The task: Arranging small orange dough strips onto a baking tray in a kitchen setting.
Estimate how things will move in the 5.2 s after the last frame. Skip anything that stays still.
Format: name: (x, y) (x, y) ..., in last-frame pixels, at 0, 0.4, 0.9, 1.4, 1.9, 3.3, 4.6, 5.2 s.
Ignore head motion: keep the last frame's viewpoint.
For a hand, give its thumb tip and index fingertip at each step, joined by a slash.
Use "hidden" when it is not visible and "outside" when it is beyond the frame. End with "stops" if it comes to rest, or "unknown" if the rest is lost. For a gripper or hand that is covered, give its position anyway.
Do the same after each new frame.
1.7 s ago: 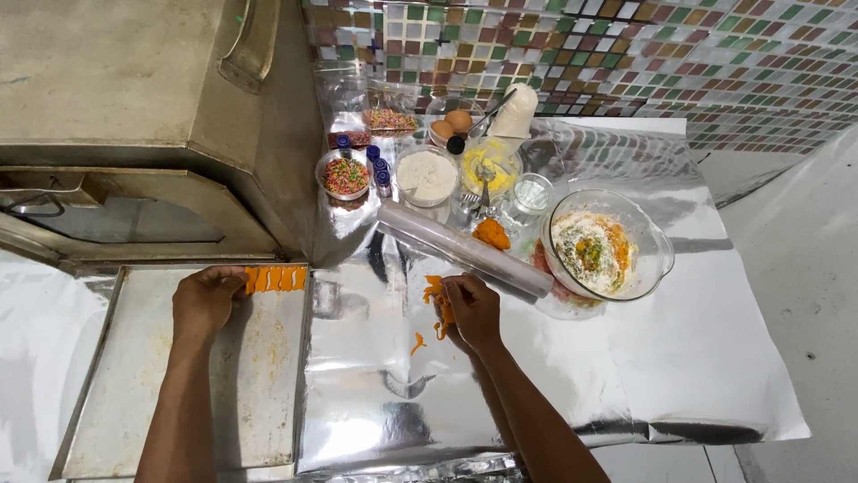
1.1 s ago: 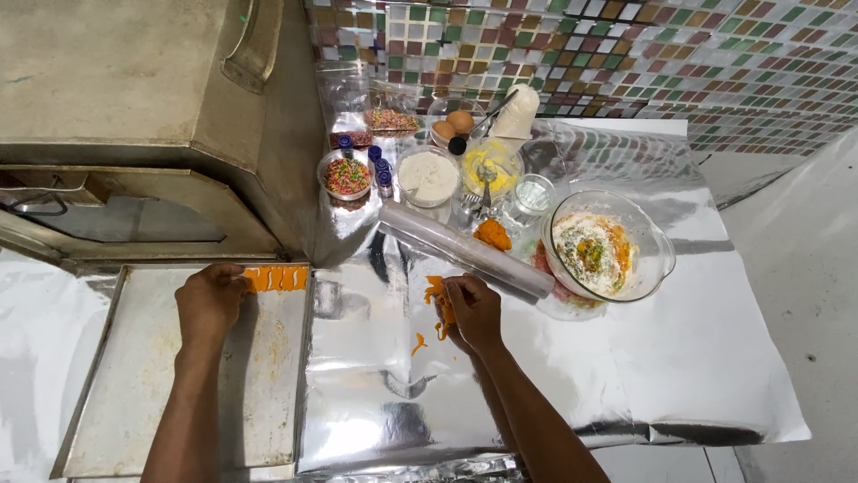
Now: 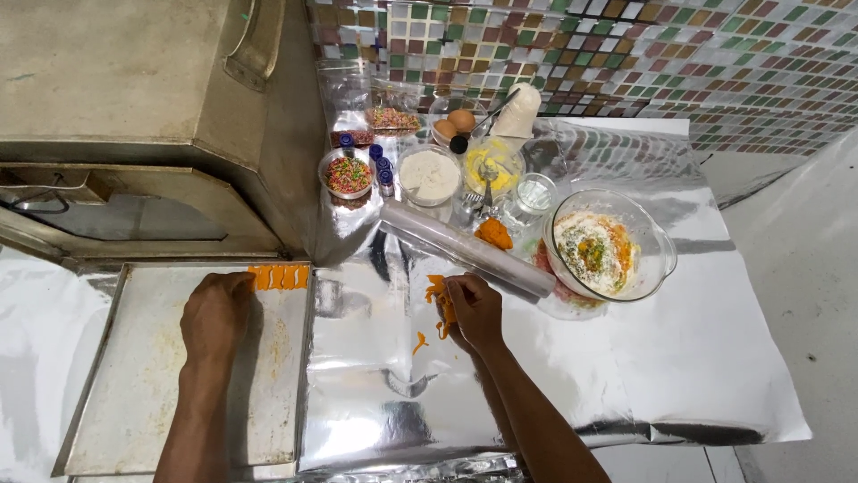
small metal cookie cutter: (446, 288) (447, 289) (457, 287) (455, 287) (456, 288) (465, 287) (454, 280) (460, 285)
left hand: (246, 284)/(247, 274) (247, 286)/(249, 276) (240, 289)/(239, 275) (242, 290)/(238, 282) (246, 293)/(243, 279) (447, 314)/(436, 309) (446, 282)/(446, 280) (441, 296)/(437, 283)
right hand: (449, 285)/(445, 283) (449, 285)/(445, 284) (464, 279)/(457, 275) (462, 279)/(455, 277) (461, 279)/(455, 277) (479, 285)/(467, 275) (457, 286)/(455, 273) (470, 280)/(462, 277)

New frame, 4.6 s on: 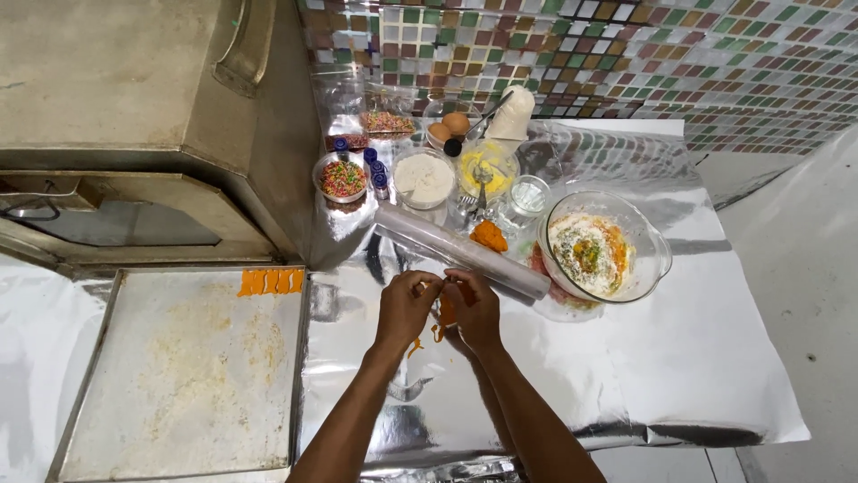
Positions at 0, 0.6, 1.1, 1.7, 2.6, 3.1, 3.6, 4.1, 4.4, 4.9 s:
small metal cookie cutter: (446, 282) (453, 287) (452, 286) (463, 280) (467, 275) (455, 281) (447, 306) stops
left hand: (438, 284)/(439, 282) (434, 298)/(430, 285) (428, 298)/(430, 291) (439, 322)/(438, 295) (432, 324)/(432, 312) stops
right hand: (450, 288)/(448, 275) (463, 282)/(455, 279) (455, 285)/(451, 281) (470, 275)/(469, 275) (468, 275)/(468, 261) (455, 280)/(455, 271) (452, 300)/(453, 292) (452, 301)/(452, 293) (451, 300)/(452, 292) (457, 296)/(458, 285)

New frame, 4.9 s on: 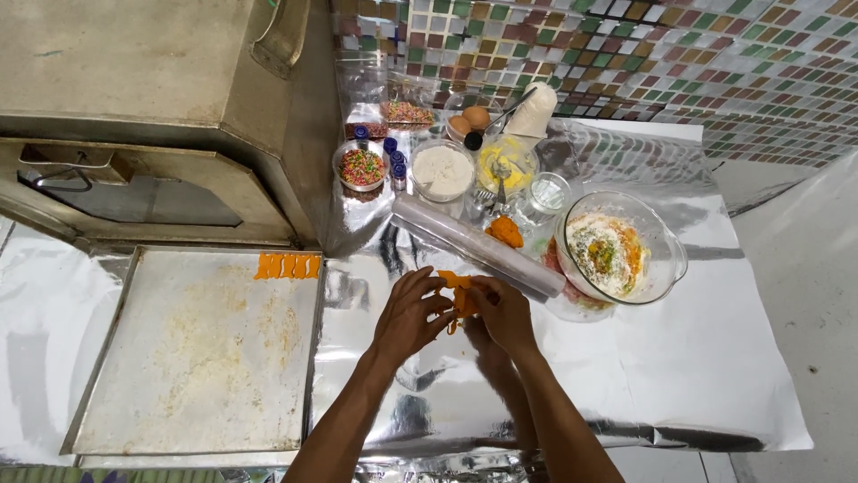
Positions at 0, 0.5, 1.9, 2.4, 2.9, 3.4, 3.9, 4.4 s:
left hand: (451, 316)/(448, 306) (448, 316)/(450, 307) (440, 316)/(454, 304) (441, 314)/(454, 303) (441, 312)/(455, 305) (441, 315)/(453, 304) (431, 314)/(446, 287) (431, 309)/(442, 289)
right hand: (472, 291)/(474, 279) (459, 317)/(466, 285) (462, 322)/(463, 289) (461, 318)/(462, 292) (461, 318)/(460, 293) (461, 318)/(458, 293) (463, 319)/(459, 295) (457, 322)/(461, 287)

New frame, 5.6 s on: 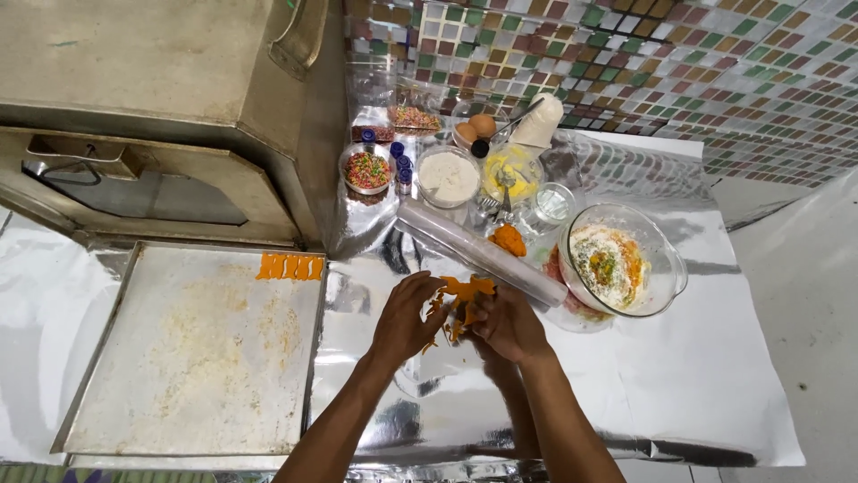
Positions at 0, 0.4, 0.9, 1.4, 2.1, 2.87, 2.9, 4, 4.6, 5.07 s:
orange dough strip: (472, 313) (456, 299) (450, 302) (446, 305) (440, 310) (440, 298) (440, 298) hidden hidden (435, 296)
small metal cookie cutter: (469, 311) (453, 303) (449, 305) (448, 308) (445, 304) (443, 299) (443, 299) (442, 294) (440, 293) (447, 298)
left hand: (446, 309)/(444, 282) (441, 304)/(439, 278) (446, 307)/(444, 288) (444, 309)/(448, 295) (429, 298)/(439, 285) (438, 308)/(435, 289) (436, 307)/(433, 289) (430, 304)/(439, 285) (436, 305)/(435, 284) (429, 298)/(433, 281)
right hand: (503, 288)/(485, 285) (476, 297)/(449, 294) (467, 300)/(446, 298) (457, 308)/(441, 306) (459, 309)/(444, 301) (464, 296)/(447, 290) (465, 295)/(447, 287) (446, 300)/(438, 306) (446, 300)/(436, 311) (455, 298)/(440, 307)

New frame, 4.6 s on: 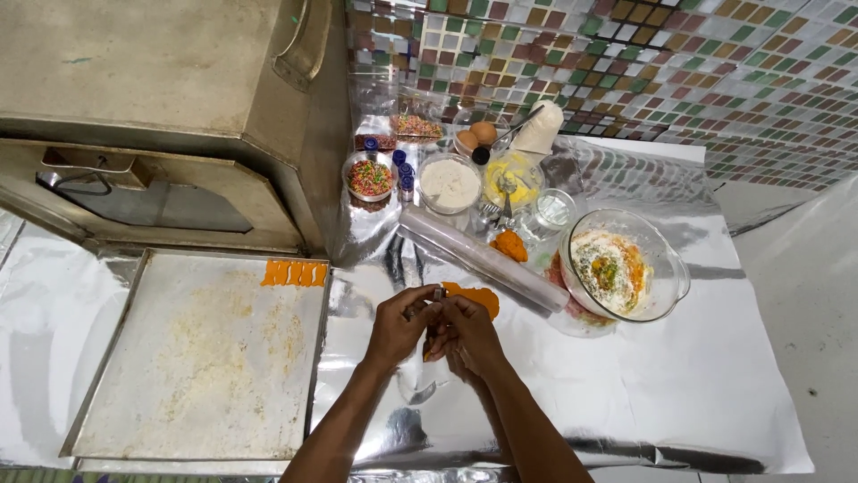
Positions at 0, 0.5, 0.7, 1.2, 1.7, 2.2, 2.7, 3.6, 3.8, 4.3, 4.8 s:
orange dough strip: hidden (436, 298) (422, 289) (422, 285) (306, 254) (247, 264) (248, 266) (257, 266) stops
left hand: (437, 307)/(437, 286) (431, 300)/(434, 283) (421, 299)/(422, 273) (410, 283)/(414, 271) (299, 263)/(299, 250) (236, 265)/(237, 258) (243, 271)/(238, 267) (247, 264)/(245, 258) (248, 264)/(245, 257) (245, 260)/(244, 257) (250, 266)/(247, 260)

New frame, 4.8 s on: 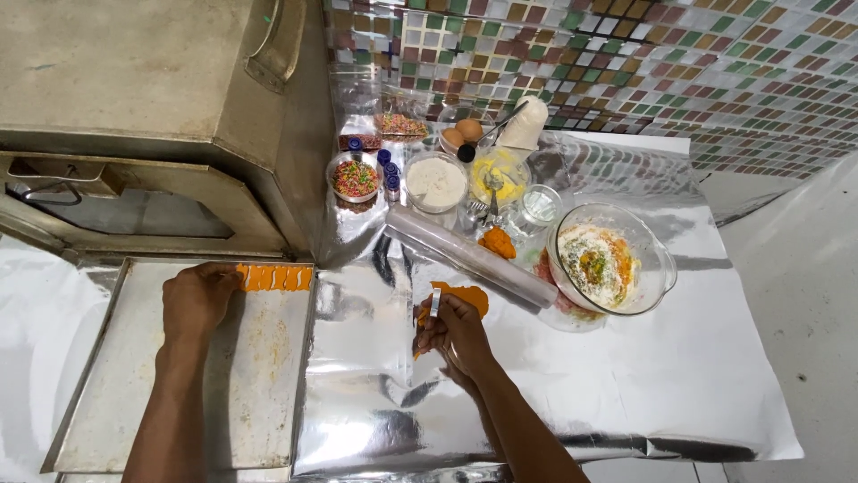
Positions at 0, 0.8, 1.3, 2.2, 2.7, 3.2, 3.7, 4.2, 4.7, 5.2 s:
small metal cookie cutter: (436, 303) (436, 303) (436, 303) (443, 306) (474, 307) (465, 315) stops
left hand: (235, 275)/(231, 270) (228, 288)/(223, 278) (312, 316)/(307, 305) (399, 317)/(393, 297) (442, 324)/(446, 308) (448, 334)/(453, 321) (445, 334)/(450, 321) (444, 336)/(453, 322) (444, 336)/(452, 323) (444, 334)/(452, 314)
right hand: (441, 303)/(427, 305) (441, 304)/(427, 306) (442, 303)/(427, 305) (449, 306)/(434, 308) (475, 304)/(477, 302) (471, 308)/(474, 305) (461, 334)/(462, 299) (460, 325)/(465, 294) (462, 310)/(473, 298) (476, 320)/(468, 308)

